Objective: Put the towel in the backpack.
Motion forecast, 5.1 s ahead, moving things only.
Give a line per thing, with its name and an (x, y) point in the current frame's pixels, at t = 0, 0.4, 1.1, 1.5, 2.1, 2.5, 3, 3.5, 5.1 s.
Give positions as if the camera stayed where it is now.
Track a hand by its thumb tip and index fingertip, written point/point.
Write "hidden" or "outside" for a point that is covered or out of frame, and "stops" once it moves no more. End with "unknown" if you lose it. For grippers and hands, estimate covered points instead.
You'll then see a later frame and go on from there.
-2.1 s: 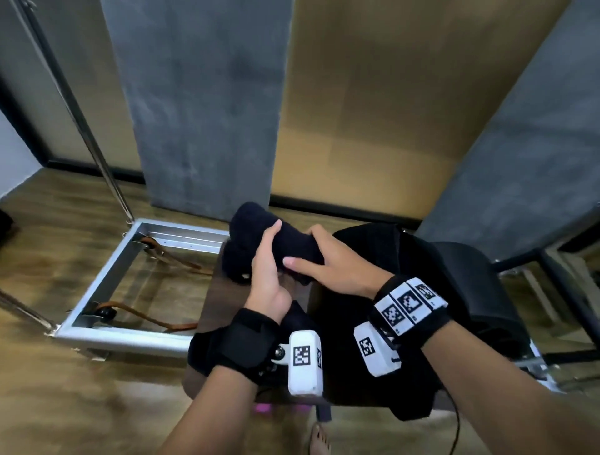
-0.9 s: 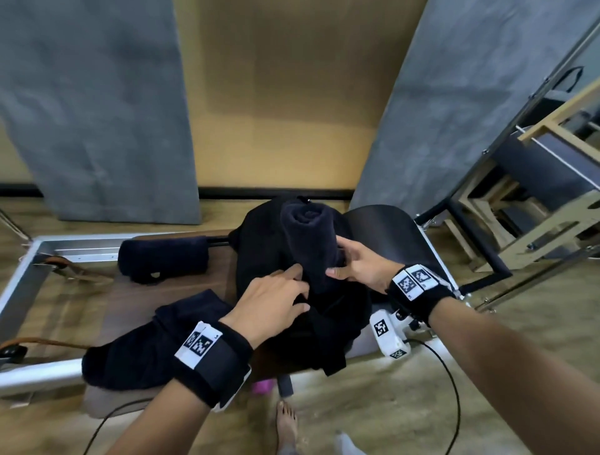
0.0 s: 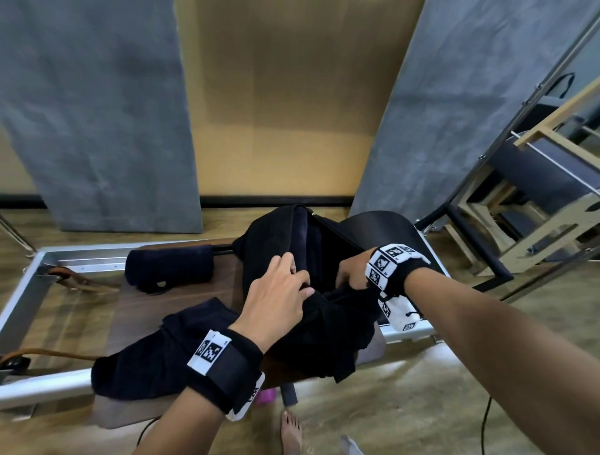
rolled navy towel: (170, 266) (170, 266) (170, 266) (179, 266) (172, 265) (175, 242) (287, 229) (341, 264) hidden
black backpack: (307, 293) (300, 291) (290, 287) (290, 287) (290, 287) (290, 287) (290, 287) (308, 297) (304, 292)
left hand: (314, 287)/(306, 282) (305, 284)/(302, 282) (275, 265)/(274, 246) (155, 280)/(151, 280) (163, 250)/(160, 271) (142, 200)/(171, 218) (258, 194)/(281, 208) (305, 264)/(303, 245) (301, 284)/(306, 269)
right hand: (360, 280)/(344, 295) (335, 294)/(325, 299) (261, 220)/(261, 220) (187, 261)/(179, 245) (163, 266)/(176, 267) (151, 258)/(175, 243) (278, 217)/(267, 184) (344, 253)/(333, 246) (328, 263)/(328, 256)

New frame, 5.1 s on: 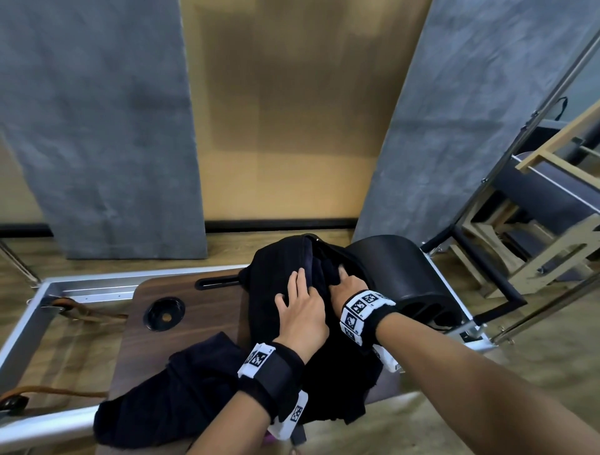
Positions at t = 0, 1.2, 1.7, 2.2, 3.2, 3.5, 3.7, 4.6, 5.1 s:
navy towel with white logo: (178, 392) (178, 392) (176, 393) (180, 371) (177, 382) (174, 382) (159, 389) (144, 339) (129, 360)
left hand: (312, 323)/(317, 306) (159, 401)/(151, 415) (155, 428)/(126, 405) (163, 402)/(147, 383) (176, 398)/(172, 362) (179, 409)/(162, 346) (180, 374)/(173, 356) (157, 304)/(139, 291) (69, 275)/(82, 264)
right hand: (338, 298)/(338, 289) (239, 378)/(231, 369) (191, 412)/(220, 382) (189, 383)/(200, 355) (198, 405)/(213, 363) (199, 398)/(194, 382) (193, 369)/(190, 360) (173, 275)/(180, 265) (202, 263)/(207, 262)

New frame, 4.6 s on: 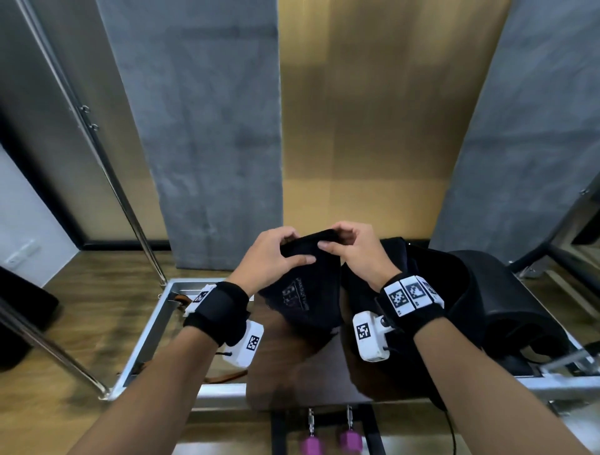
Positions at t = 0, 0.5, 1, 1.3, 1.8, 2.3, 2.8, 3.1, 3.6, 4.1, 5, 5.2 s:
navy towel with white logo: (307, 283) (302, 293) (302, 248) (298, 315) (299, 341) (299, 334) (298, 327) (299, 329) (298, 338) (296, 338) (311, 328) (331, 307)
left hand: (311, 263)/(298, 255) (268, 238)/(270, 233) (265, 240)/(264, 233) (267, 359)/(269, 349) (270, 378)/(265, 373) (285, 365)/(278, 361) (283, 349)/(285, 349) (291, 366)/(287, 349) (278, 340)/(278, 346) (269, 324)/(261, 326) (320, 311)/(307, 307) (339, 289)/(331, 283)
right hand: (323, 244)/(325, 238) (343, 235)/(344, 235) (338, 236)/(339, 229) (331, 351)/(331, 347) (332, 382)/(329, 382) (314, 379)/(307, 372) (310, 377)/(309, 356) (319, 357)/(309, 339) (300, 357)/(296, 338) (297, 349)/(300, 335) (331, 328)/(328, 325) (347, 305)/(343, 299)

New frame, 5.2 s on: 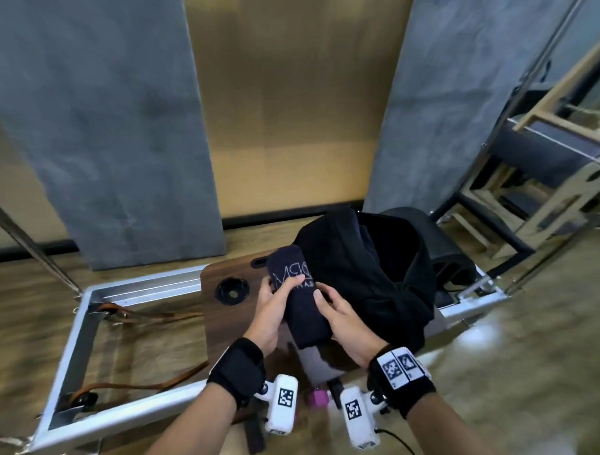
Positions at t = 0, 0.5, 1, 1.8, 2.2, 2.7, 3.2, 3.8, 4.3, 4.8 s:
navy towel with white logo: (298, 296) (387, 234) (386, 248) stops
black backpack: (367, 277) (367, 277) (386, 282) (385, 280) (385, 276) (378, 277) (374, 273) (369, 274) (370, 260) (371, 266)
left hand: (305, 277)/(293, 269) (386, 232)/(381, 238) (398, 265)/(387, 270) (372, 226)/(355, 225) (358, 224)/(353, 229) (368, 245)/(368, 244) (354, 201)/(353, 210) (358, 211)/(355, 215) (359, 194)/(352, 201) (353, 195)/(346, 205)
right hand: (316, 292)/(310, 285) (392, 246)/(387, 237) (391, 261)/(398, 249) (417, 250)/(412, 234) (411, 213)/(409, 218) (377, 235)/(377, 245) (376, 214)/(379, 218) (365, 210)/(372, 212) (364, 191)/(371, 189) (373, 211)/(373, 207)

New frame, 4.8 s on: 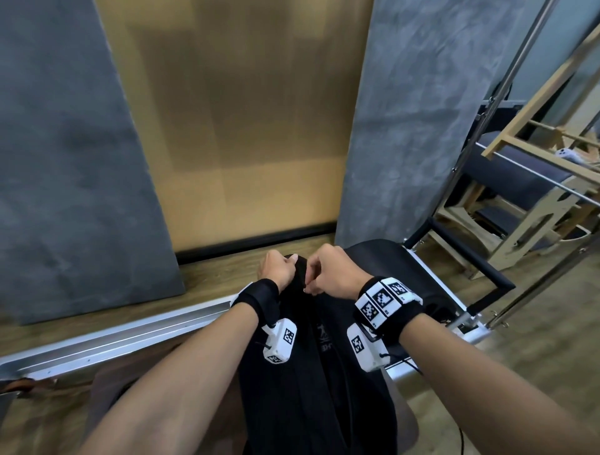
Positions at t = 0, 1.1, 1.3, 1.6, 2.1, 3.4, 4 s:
black backpack: (315, 366) (320, 404) (322, 410) (323, 413) (317, 411) (321, 450) (351, 404)
left hand: (297, 258)/(290, 270) (316, 361)/(328, 338) (317, 367)/(323, 340) (328, 374)/(319, 339) (252, 432)/(243, 443) (266, 416)/(261, 399) (356, 394)/(343, 364)
right hand: (314, 291)/(313, 288) (338, 364)/(337, 367) (348, 396)/(345, 401) outside outside (349, 432)/(347, 393) (405, 395)/(428, 348)

